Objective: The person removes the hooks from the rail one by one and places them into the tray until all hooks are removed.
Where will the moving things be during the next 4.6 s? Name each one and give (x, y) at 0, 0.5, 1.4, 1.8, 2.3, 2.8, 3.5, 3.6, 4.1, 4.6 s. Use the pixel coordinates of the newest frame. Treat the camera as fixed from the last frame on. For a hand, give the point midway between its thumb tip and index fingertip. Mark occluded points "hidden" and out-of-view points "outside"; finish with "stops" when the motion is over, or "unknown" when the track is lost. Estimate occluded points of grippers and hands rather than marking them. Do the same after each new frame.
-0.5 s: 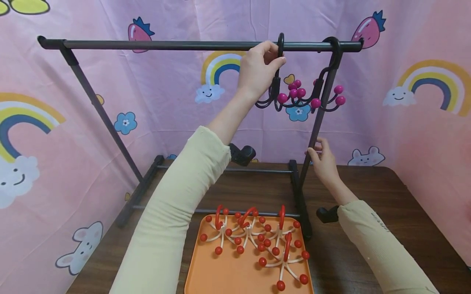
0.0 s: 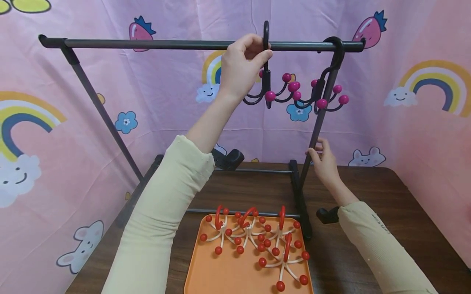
black multi-prong hook with pink balls: (266, 80) (251, 104) (248, 170) (251, 205) (247, 231) (252, 254) (251, 261) (251, 262) (249, 266) (249, 266)
left hand: (264, 50) (246, 78) (242, 157) (245, 194) (240, 226) (244, 249) (242, 265) (242, 266) (237, 253) (246, 198)

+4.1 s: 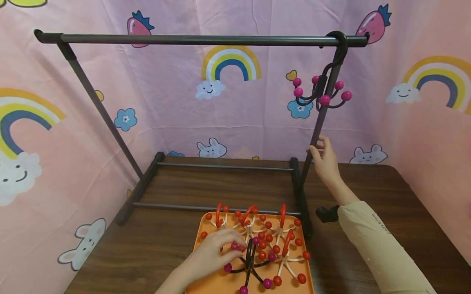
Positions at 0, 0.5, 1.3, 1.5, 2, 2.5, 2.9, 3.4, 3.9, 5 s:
black multi-prong hook with pink balls: (321, 85) (321, 85) (321, 85) (321, 85) (321, 85) (329, 86) (319, 84) (294, 75) (264, 111) (214, 206)
left hand: (237, 251) (246, 196) (280, 116) (296, 95) (331, 72) (337, 60) (322, 57) (292, 44) (256, 88) (198, 196)

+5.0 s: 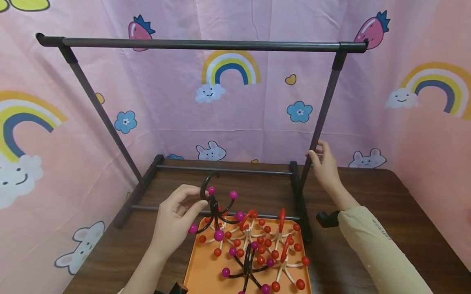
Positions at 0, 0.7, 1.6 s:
black multi-prong hook with pink balls: (214, 207) (208, 246) (215, 261)
left hand: (199, 199) (195, 239) (204, 260)

